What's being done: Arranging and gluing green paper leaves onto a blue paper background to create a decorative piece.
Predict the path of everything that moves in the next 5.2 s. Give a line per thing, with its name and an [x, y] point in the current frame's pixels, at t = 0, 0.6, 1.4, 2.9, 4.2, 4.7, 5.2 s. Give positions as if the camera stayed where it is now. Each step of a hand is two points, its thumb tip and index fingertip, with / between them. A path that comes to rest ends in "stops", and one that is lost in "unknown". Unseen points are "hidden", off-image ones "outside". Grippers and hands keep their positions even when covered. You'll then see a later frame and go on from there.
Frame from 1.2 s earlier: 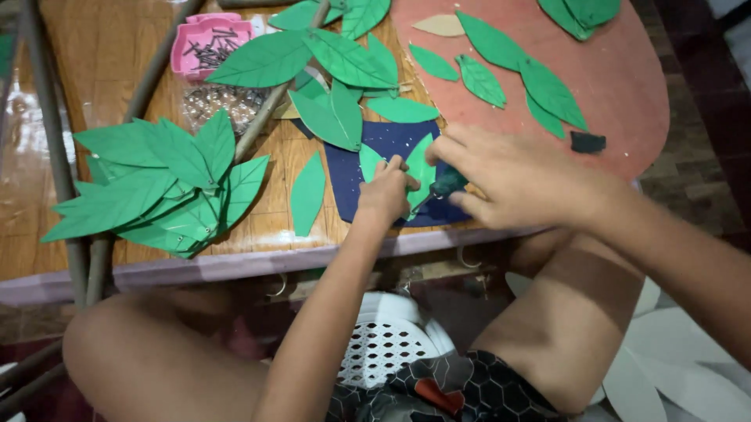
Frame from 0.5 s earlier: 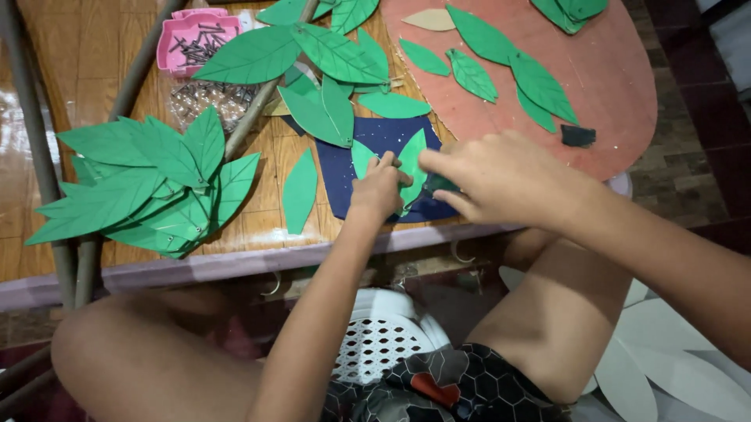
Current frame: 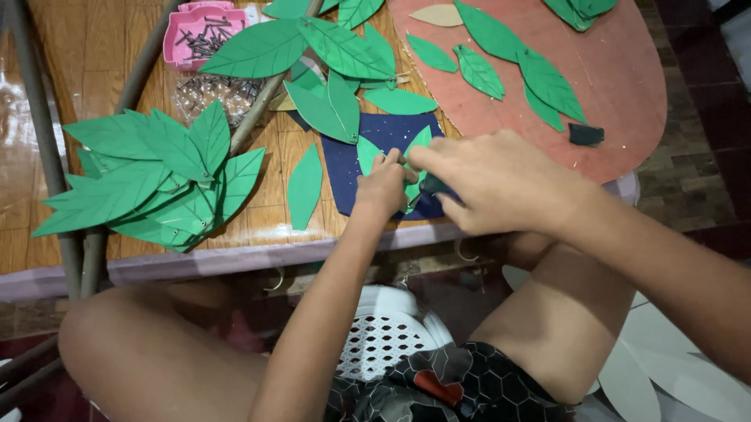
dark green-handled screwdriver: [432, 186] [441, 183] [457, 169] [438, 154] [458, 165] [456, 162] [454, 160]
right hand: [442, 205]/[426, 175] [455, 200]/[450, 172] [445, 123]/[453, 179] [403, 141]/[413, 173] [437, 180]/[449, 154] [434, 177]/[439, 148] [439, 171]/[438, 147]

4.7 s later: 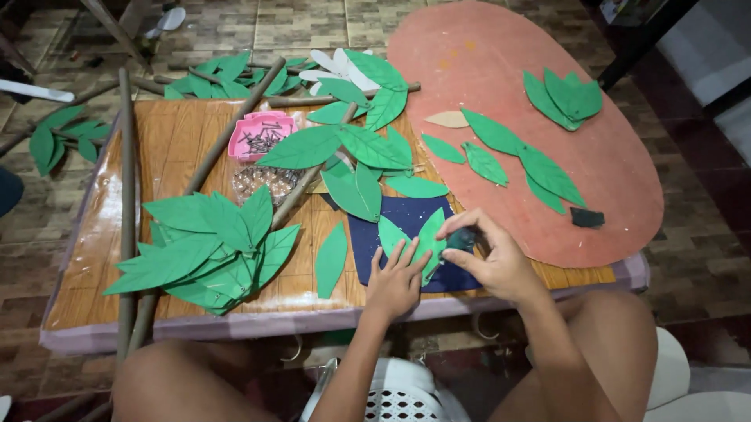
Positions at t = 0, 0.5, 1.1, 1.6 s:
right hand: [442, 252]/[446, 229] [446, 247]/[444, 228] [456, 267]/[471, 247] [462, 263]/[455, 236]

